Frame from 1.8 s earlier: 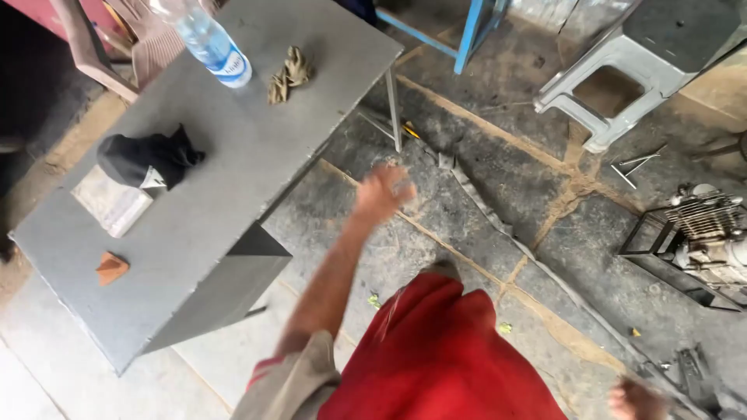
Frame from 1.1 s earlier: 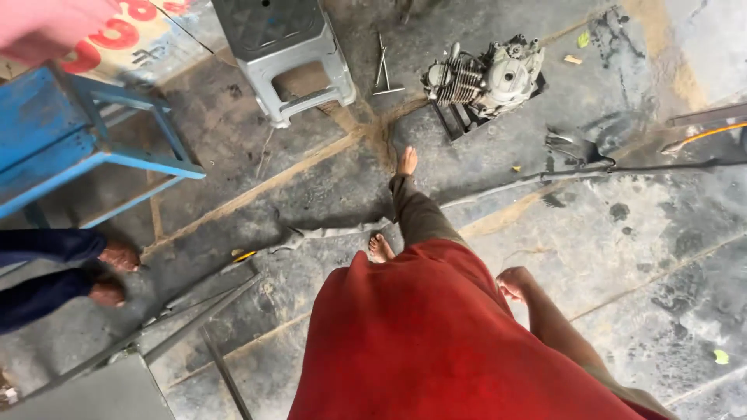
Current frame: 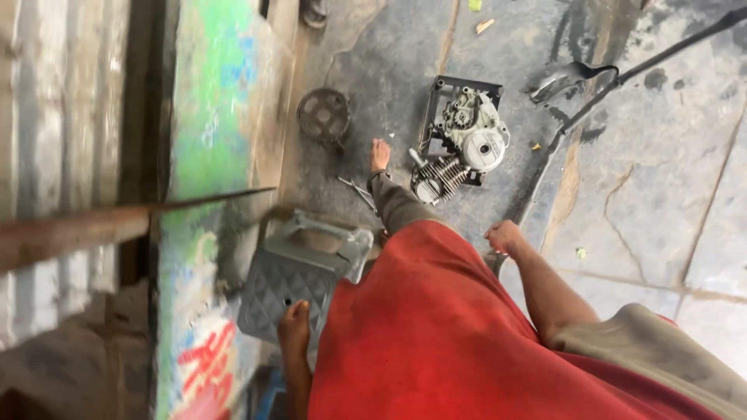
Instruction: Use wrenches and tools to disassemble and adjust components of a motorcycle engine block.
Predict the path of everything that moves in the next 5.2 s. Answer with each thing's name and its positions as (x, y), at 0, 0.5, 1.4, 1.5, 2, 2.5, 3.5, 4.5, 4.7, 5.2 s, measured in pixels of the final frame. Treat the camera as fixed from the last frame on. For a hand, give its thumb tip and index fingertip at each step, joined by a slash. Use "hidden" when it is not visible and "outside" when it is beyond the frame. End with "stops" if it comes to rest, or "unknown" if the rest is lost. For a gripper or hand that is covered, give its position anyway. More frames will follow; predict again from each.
silver ring wrench: (358, 190) (358, 190) (358, 190) (358, 190) hidden hidden (421, 139) (429, 167) (434, 174) (443, 193)
left hand: (306, 303)/(303, 302) (352, 130)/(338, 128) (386, 26)/(369, 28) (382, 23)/(363, 23) (401, 111)/(400, 110) (404, 119)/(413, 122) (450, 133)/(448, 137) (446, 138)/(446, 137) (448, 133)/(449, 136) (439, 137)/(442, 138)
right hand: (488, 231)/(485, 236) (449, 154)/(447, 156) (349, 127)/(343, 132) (347, 124)/(341, 132) (353, 206)/(349, 209) (385, 215)/(387, 217) (407, 123)/(414, 123) (421, 154)/(420, 152) (422, 162)/(422, 161) (434, 171)/(437, 169)

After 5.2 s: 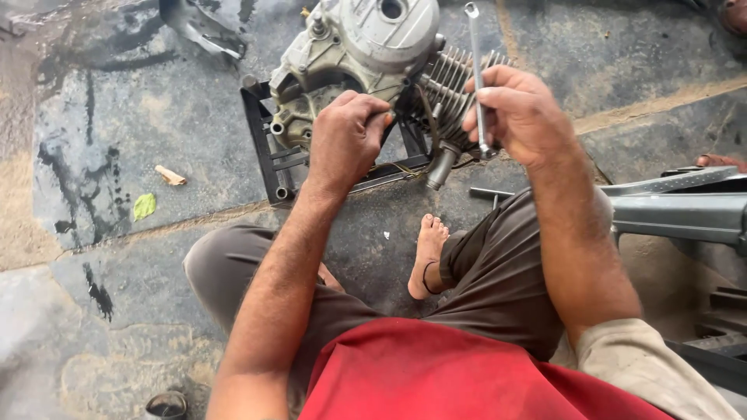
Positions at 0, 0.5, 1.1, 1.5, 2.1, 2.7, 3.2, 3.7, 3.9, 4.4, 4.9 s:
silver ring wrench: (479, 79) (376, 120) (297, 116) (339, 88) (399, 34) (354, 90) (359, 83) outside (449, 8) outside outside
left hand: (391, 117)/(391, 109) (351, 79)/(337, 92) (308, 62)/(304, 62) (300, 60)/(296, 62) (303, 67)/(303, 51) (314, 58)/(301, 63) (318, 60)/(300, 60) (315, 64)/(295, 63) (318, 69)/(295, 62) (334, 72)/(298, 59) (356, 43)/(307, 28)
right hand: (481, 91)/(471, 88) (383, 133)/(373, 128) (305, 141)/(295, 144) (370, 112)/(357, 96) (417, 59)/(417, 51) (361, 128)/(362, 125) (362, 120)/(363, 117) (453, 57)/(440, 46) (470, 48)/(464, 32) (506, 63)/(503, 32) (479, 91)/(477, 47)

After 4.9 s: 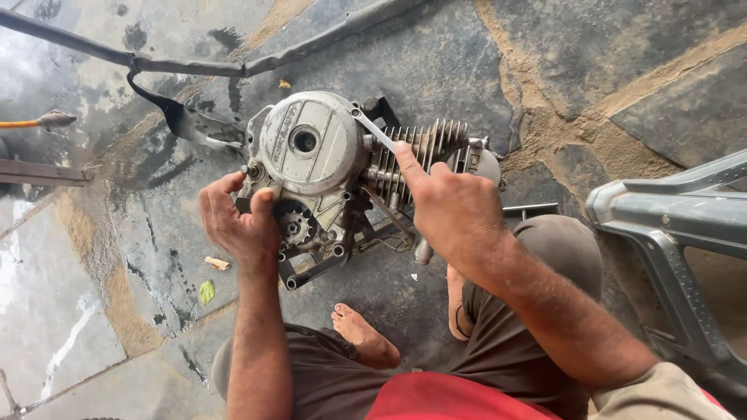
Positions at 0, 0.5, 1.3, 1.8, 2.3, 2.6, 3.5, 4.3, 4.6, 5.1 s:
silver ring wrench: (392, 145) (403, 90) outside (356, 64) (377, 100) (385, 105) (136, 73) (313, 50) (401, 39) (433, 21)
left hand: (282, 189)/(243, 179) (248, 175)/(239, 169) (239, 181)/(229, 174) (256, 170)/(233, 160) (272, 184)/(248, 174) (272, 185)/(248, 175) (267, 181)/(240, 168) (283, 89)/(271, 87) (292, 89)/(280, 83) (289, 97)/(284, 91)
right hand: (423, 184)/(407, 142) (425, 63)/(400, 56) outside (368, 69)/(352, 50) (411, 106)/(371, 86) (431, 85)/(382, 80) (191, 87)/(193, 81) (432, 55)/(435, 69) (398, 64)/(407, 76) (423, 44)/(427, 62)

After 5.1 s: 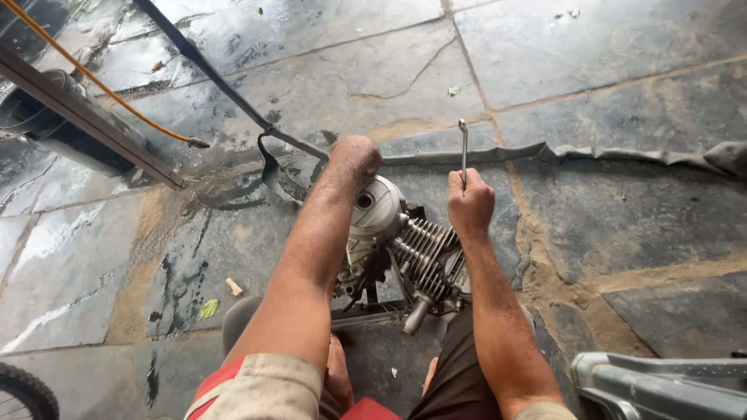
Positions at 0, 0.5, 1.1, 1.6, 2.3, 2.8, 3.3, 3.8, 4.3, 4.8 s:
silver ring wrench: (465, 161) (466, 164) (445, 168) (432, 177) (416, 176) (402, 174) (402, 186) (379, 151) (344, 142) (403, 155)
motorcycle engine block: (383, 245) (383, 239) (385, 244) (378, 240) (364, 226) (354, 217) (354, 217) (365, 230) (359, 223) (383, 245)
left hand: (364, 173)/(362, 170) (373, 163)/(373, 161) (383, 143)/(380, 147) (366, 170)/(364, 175) (346, 171)/(351, 154) (339, 173)/(343, 154) (352, 191)/(349, 152) (361, 203)/(356, 169) (358, 166)/(353, 155) (366, 169)/(368, 169)
right hand: (455, 171)/(455, 182) (455, 173)/(458, 184) (449, 184)/(449, 169) (441, 182)/(437, 167) (425, 175)/(416, 168) (408, 180)/(402, 168) (422, 184)/(406, 173) (379, 137)/(367, 131) (318, 127)/(311, 112) (495, 195)/(498, 198)

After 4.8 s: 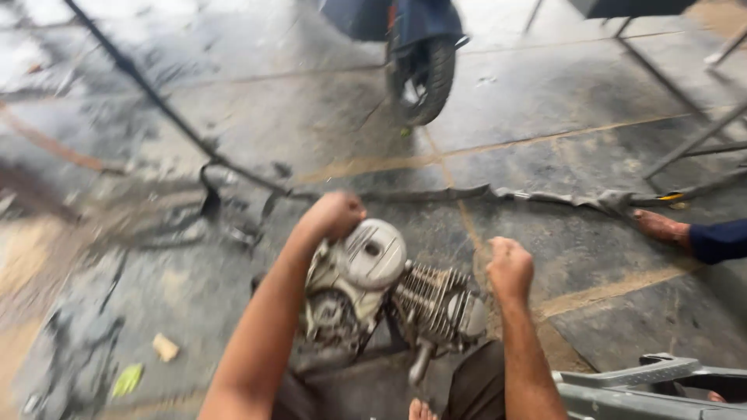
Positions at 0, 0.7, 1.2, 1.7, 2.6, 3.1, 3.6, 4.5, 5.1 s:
silver ring wrench: (405, 199) (490, 220) (489, 221) (496, 230) (494, 231) (493, 230) (486, 221) (466, 240) (460, 229)
left hand: (361, 212)/(360, 212) (363, 226)/(359, 226) (361, 224)/(368, 228) (364, 231)/(370, 229) (364, 231)/(368, 228) (359, 233)/(364, 230) (362, 229)/(355, 231) (344, 217)/(341, 214) (354, 216)/(347, 221)
right hand: (492, 240)/(490, 241) (475, 231)/(466, 235) (476, 228)/(467, 235) (480, 235)/(466, 242) (480, 233)/(465, 242) (478, 235)/(463, 242) (476, 240)/(457, 253) (482, 244)/(478, 246) (465, 243)/(463, 243)

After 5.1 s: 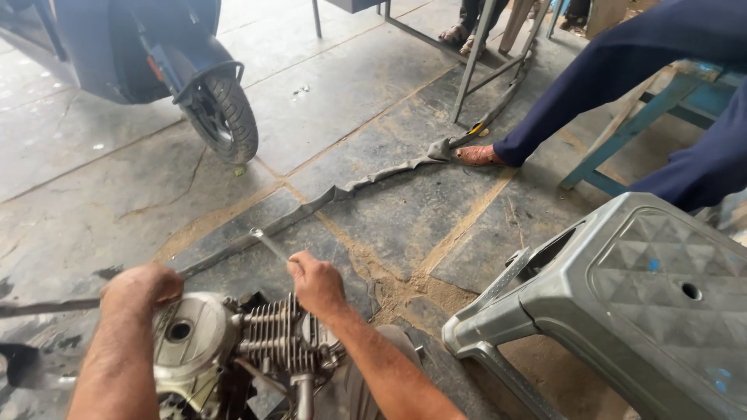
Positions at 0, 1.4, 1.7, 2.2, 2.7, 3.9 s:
silver ring wrench: (280, 253) (240, 275) (223, 267) (166, 261) (286, 246) (301, 252)
motorcycle engine block: (216, 352) (212, 338) (220, 337) (218, 339) (223, 341) (245, 338)
left hand: (177, 292)/(174, 301) (139, 322)/(121, 308) (153, 327)/(135, 307) (151, 323)/(130, 306) (174, 291)/(186, 287) (180, 305)/(193, 300)
right hand: (289, 264)/(291, 263) (235, 274)/(251, 274) (217, 264)/(233, 265) (149, 278)/(172, 261) (281, 230)/(295, 240) (302, 225)/(301, 258)

